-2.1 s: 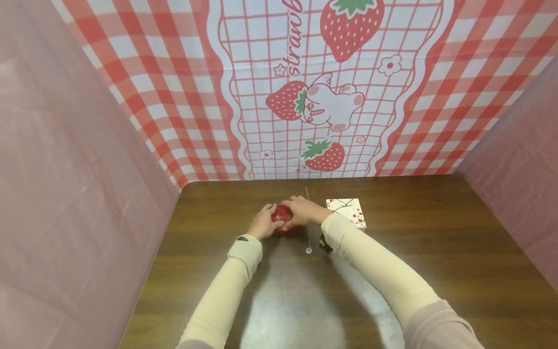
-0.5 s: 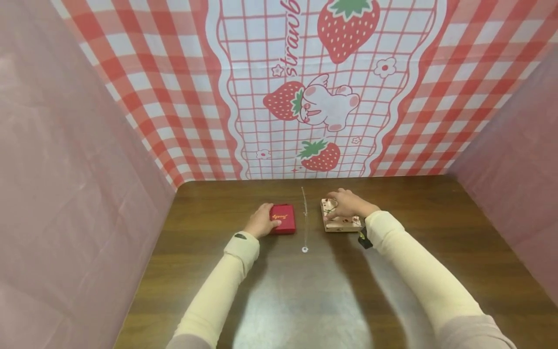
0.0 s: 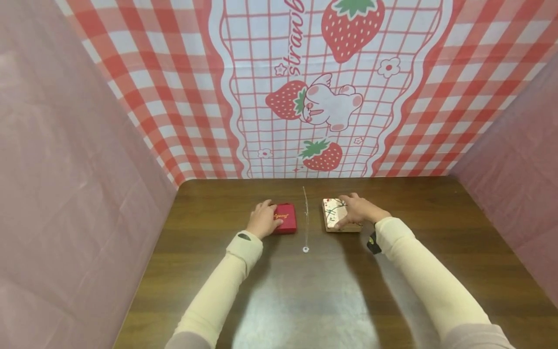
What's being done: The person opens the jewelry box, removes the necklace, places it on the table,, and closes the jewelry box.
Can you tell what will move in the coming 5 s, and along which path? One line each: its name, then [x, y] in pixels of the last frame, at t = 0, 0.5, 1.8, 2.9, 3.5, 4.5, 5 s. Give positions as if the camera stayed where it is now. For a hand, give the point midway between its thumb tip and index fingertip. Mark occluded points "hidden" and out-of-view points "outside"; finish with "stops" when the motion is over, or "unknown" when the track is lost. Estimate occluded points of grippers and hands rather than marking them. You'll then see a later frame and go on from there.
left hand: [285, 212] [308, 214] [330, 226] stops
right hand: [341, 211] [341, 214] [337, 221] stops

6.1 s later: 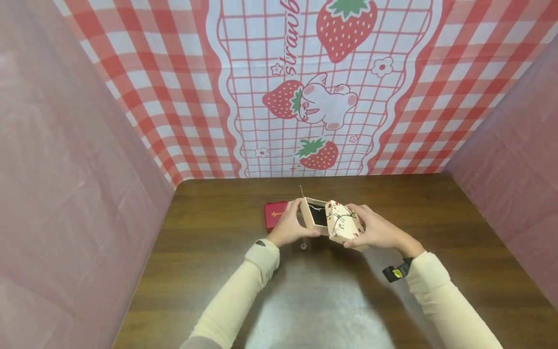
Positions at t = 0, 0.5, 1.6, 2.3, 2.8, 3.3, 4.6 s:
cream floral box lid: [344, 222] [350, 231] [342, 275] stops
right hand: [349, 224] [354, 232] [347, 272] [347, 278] [348, 274] [354, 262] [344, 221]

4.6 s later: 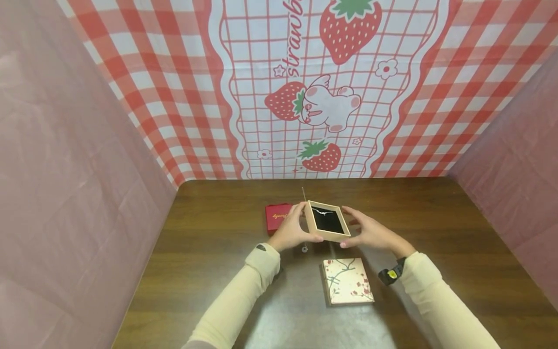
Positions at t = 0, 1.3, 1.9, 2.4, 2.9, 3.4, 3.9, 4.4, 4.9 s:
tan jewelry box base: [328, 221] [334, 224] [337, 222] stops
thin necklace with curved pendant: [324, 213] [331, 217] [335, 214] stops
black velvet insert pad: [328, 220] [334, 223] [337, 222] stops
left hand: [322, 219] [327, 220] [330, 218] [332, 215] stops
right hand: [346, 224] [347, 223] [349, 221] [351, 219] [352, 218] [352, 217] [351, 216] [345, 207] [339, 210]

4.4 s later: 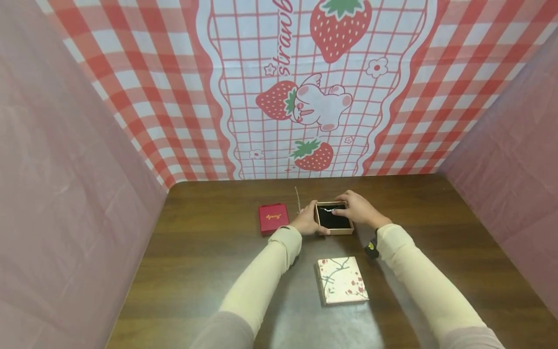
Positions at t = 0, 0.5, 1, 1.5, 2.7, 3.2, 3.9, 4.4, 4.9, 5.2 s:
thin necklace with curved pendant: [330, 210] [330, 210] [329, 212] [329, 214] [329, 214] [332, 211] [332, 201] stops

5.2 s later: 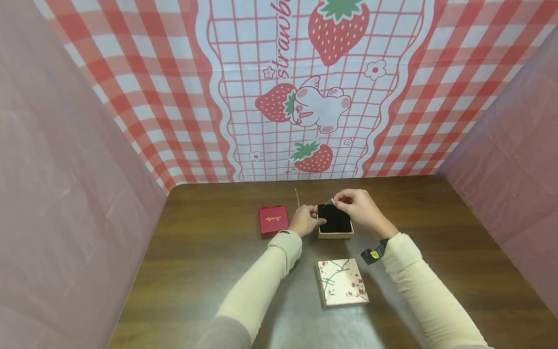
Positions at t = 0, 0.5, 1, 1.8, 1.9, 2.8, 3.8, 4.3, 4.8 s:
thin necklace with curved pendant: [333, 201] [334, 198] [335, 194] [336, 192] [336, 192] [337, 190] [345, 190] [356, 193] [355, 187]
black velvet insert pad: [335, 218] [335, 219] [333, 217] [332, 214] [332, 213] [334, 235] [337, 240] [330, 229] [323, 225]
left hand: [327, 218] [329, 215] [327, 212] [325, 207] [325, 207] [329, 221] [329, 227] [319, 216] [315, 216]
right hand: [339, 202] [341, 200] [341, 196] [344, 194] [343, 194] [343, 190] [351, 187] [360, 179] [364, 175]

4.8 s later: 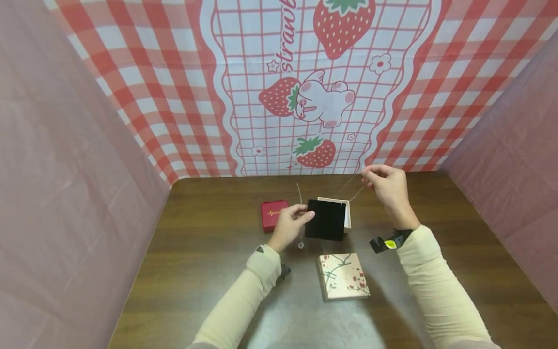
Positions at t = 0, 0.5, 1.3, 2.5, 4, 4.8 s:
thin necklace with curved pendant: [358, 182] [359, 181] [365, 179] [363, 178] [375, 182] [365, 223]
black velvet insert pad: [325, 220] [323, 222] [319, 219] [313, 211] stops
left hand: [317, 211] [314, 211] [309, 207] [303, 205] stops
right hand: [367, 171] [370, 168] [377, 160] [369, 165] [385, 168] [376, 243]

